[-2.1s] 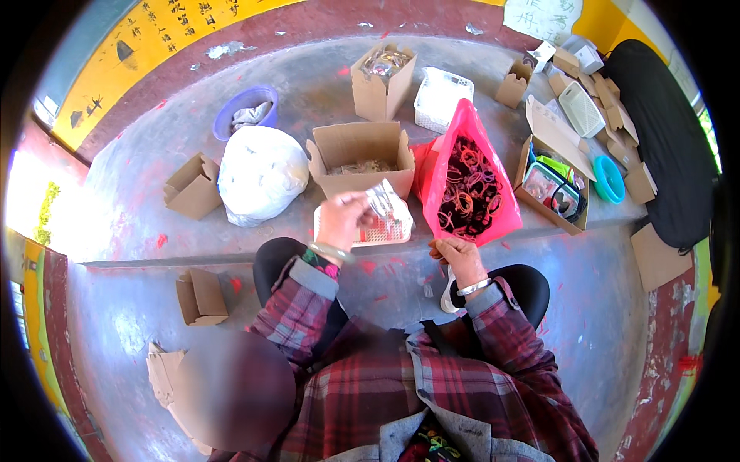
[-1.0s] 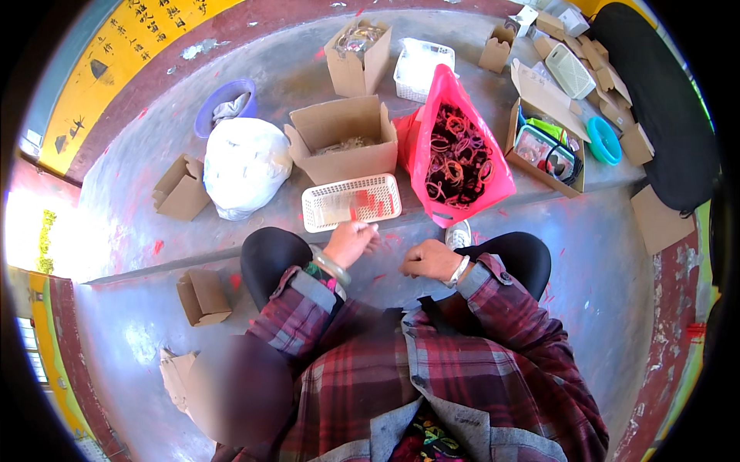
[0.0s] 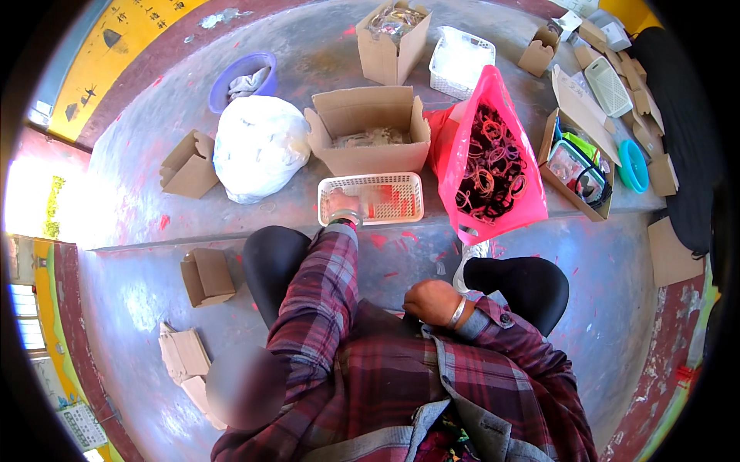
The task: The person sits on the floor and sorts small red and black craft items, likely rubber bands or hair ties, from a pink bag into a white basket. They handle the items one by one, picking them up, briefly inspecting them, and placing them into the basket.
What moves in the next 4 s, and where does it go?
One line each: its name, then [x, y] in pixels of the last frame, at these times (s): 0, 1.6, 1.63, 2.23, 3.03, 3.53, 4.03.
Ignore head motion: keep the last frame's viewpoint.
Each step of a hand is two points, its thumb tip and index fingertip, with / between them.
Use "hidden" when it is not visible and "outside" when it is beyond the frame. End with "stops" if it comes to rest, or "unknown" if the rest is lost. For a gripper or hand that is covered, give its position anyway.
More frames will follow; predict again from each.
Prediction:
small clear bag with red strip: hidden hidden hidden [394, 181] [420, 235] [427, 243] [428, 244]
left hand: [355, 197]/[342, 190] [395, 209]/[395, 207] [394, 208]/[395, 206] [398, 189]/[398, 188] [419, 243]/[418, 244] [421, 246]/[421, 250] [423, 251]/[423, 251]
right hand: [407, 307]/[414, 305] [408, 307]/[415, 304] [408, 306]/[415, 304] [410, 294]/[415, 293] [430, 248]/[425, 246] [432, 256]/[427, 258] [428, 261]/[427, 259]

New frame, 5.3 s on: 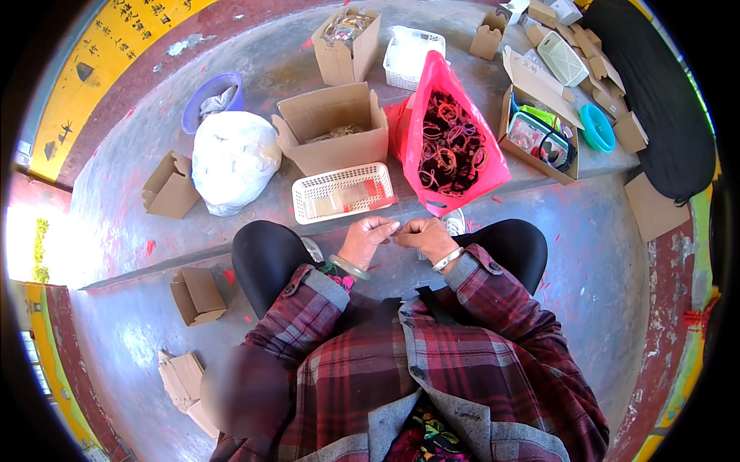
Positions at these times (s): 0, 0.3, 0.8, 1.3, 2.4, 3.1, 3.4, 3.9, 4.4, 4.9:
left hand: [394, 227]/[396, 226] [390, 224]/[393, 224] [392, 226]/[389, 228] [392, 228]/[389, 228] [402, 235]/[399, 211] [396, 231]/[404, 231] [394, 223]/[403, 224] [393, 225]/[399, 228] [383, 218]/[389, 223] [391, 225]/[394, 227]
right hand: [397, 240]/[397, 239] [393, 247]/[392, 245] [394, 235]/[395, 236] [421, 204]/[418, 201] [399, 220]/[387, 214] [414, 226]/[411, 226] [411, 228]/[410, 232] [405, 237]/[406, 241] [407, 236]/[411, 237] [422, 213]/[421, 206]

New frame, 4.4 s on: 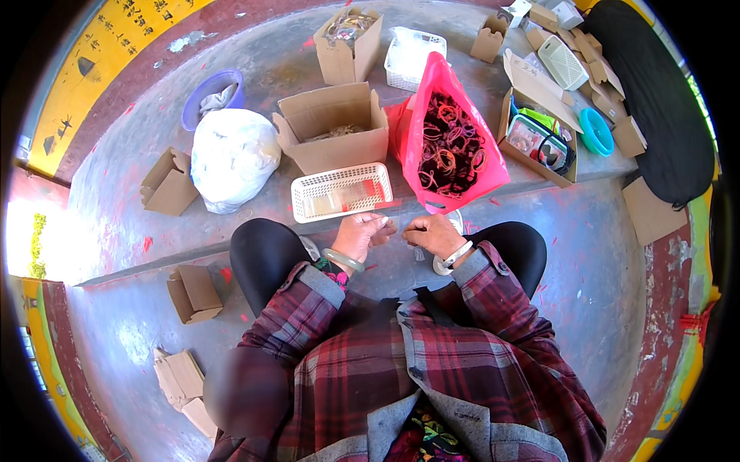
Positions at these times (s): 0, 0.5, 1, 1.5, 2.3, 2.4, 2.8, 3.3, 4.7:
small clear bag with red strip: [387, 219] [389, 221] [396, 227] [398, 229] [392, 261] [393, 252] [393, 246] [393, 241] [393, 227]
left hand: [382, 218]/[388, 222] [390, 225]/[393, 227] [395, 231]/[396, 230] [398, 242]/[398, 239] [399, 262]/[404, 252] [405, 257]/[409, 251] [400, 258]/[402, 258] [400, 255]/[404, 250] [391, 232]/[393, 224]
right hand: [405, 236]/[409, 237] [421, 213]/[420, 206] [405, 231]/[404, 220] [403, 233]/[405, 226] [403, 251]/[405, 251] [404, 250]/[406, 249] [404, 245]/[407, 245] [405, 246]/[401, 246] [404, 243]/[402, 240]

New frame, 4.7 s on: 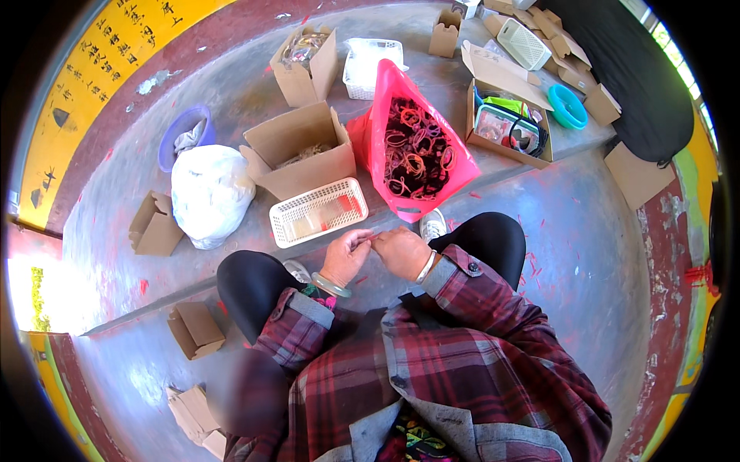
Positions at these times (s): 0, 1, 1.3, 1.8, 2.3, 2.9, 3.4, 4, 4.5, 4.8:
yellow hair tie: hidden hidden hidden hidden [409, 126] [401, 160] [407, 168] hidden hidden hidden
left hand: [369, 245]/[370, 235] [359, 244]/[360, 240] [354, 242]/[355, 238] [357, 242]/[359, 241] [358, 242]/[364, 237] [358, 242]/[364, 238] [358, 241]/[364, 238] [358, 244]/[359, 241] stops
right hand: [382, 253]/[381, 250] [370, 265]/[370, 260] [411, 159]/[414, 163] [416, 160]/[418, 155] [413, 123]/[406, 114] [416, 155]/[408, 142] [421, 146]/[412, 151] [416, 124]/[409, 127] [395, 175]/[396, 171] [399, 159]/[396, 154]

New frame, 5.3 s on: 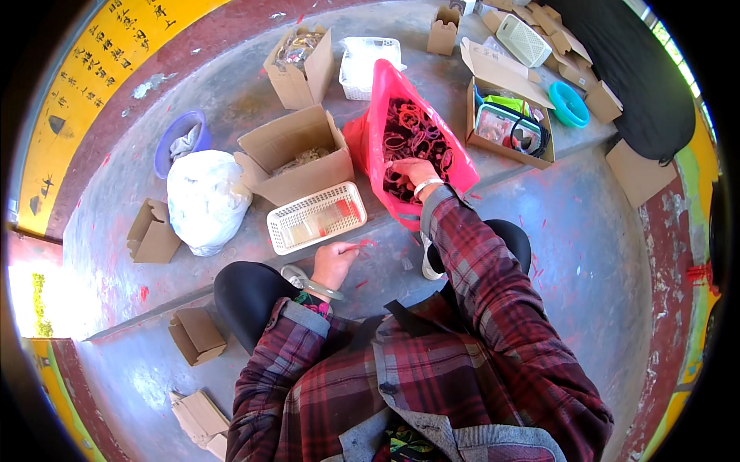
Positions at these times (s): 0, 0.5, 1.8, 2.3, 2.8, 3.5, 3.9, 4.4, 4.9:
pale pink hair tie: [390, 170] [389, 140] [387, 214] [373, 236] [365, 228] [362, 242] [364, 243] [364, 247] [370, 238]
left hand: [356, 251]/[356, 248] [356, 251]/[356, 247] [354, 241]/[356, 240] [353, 248]/[355, 247] [357, 251]/[360, 250] [359, 247]/[357, 243] [361, 244]/[364, 246] [360, 242]/[365, 243] [356, 236]/[360, 236]
right hand: [395, 164]/[392, 163] [404, 140]/[399, 132] [377, 194]/[380, 203] [365, 218]/[354, 226] [368, 228]/[364, 224] [365, 245]/[366, 243] [366, 246]/[367, 245] [366, 255]/[364, 254] [377, 233]/[371, 231]

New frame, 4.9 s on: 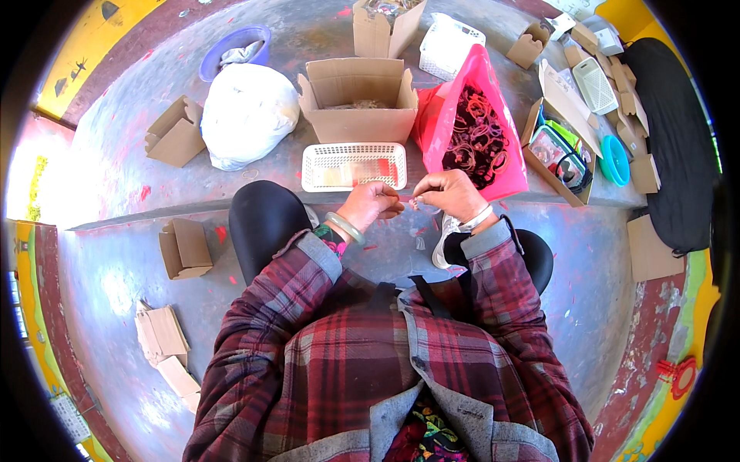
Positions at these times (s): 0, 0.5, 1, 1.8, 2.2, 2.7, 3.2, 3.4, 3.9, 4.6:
pale pink hair tie: [413, 202] [407, 201] [407, 199] [407, 202] [407, 197] [405, 205] [406, 203] [405, 206] [402, 205] [396, 215]
right hand: [422, 200]/[415, 196] [410, 201]/[404, 195] [407, 202]/[404, 198] [408, 206]/[404, 205] [406, 198]/[403, 195] [406, 204]/[405, 204] [402, 205]/[399, 191] [402, 207]/[400, 189] [412, 197]/[407, 191] [410, 207]/[410, 208]

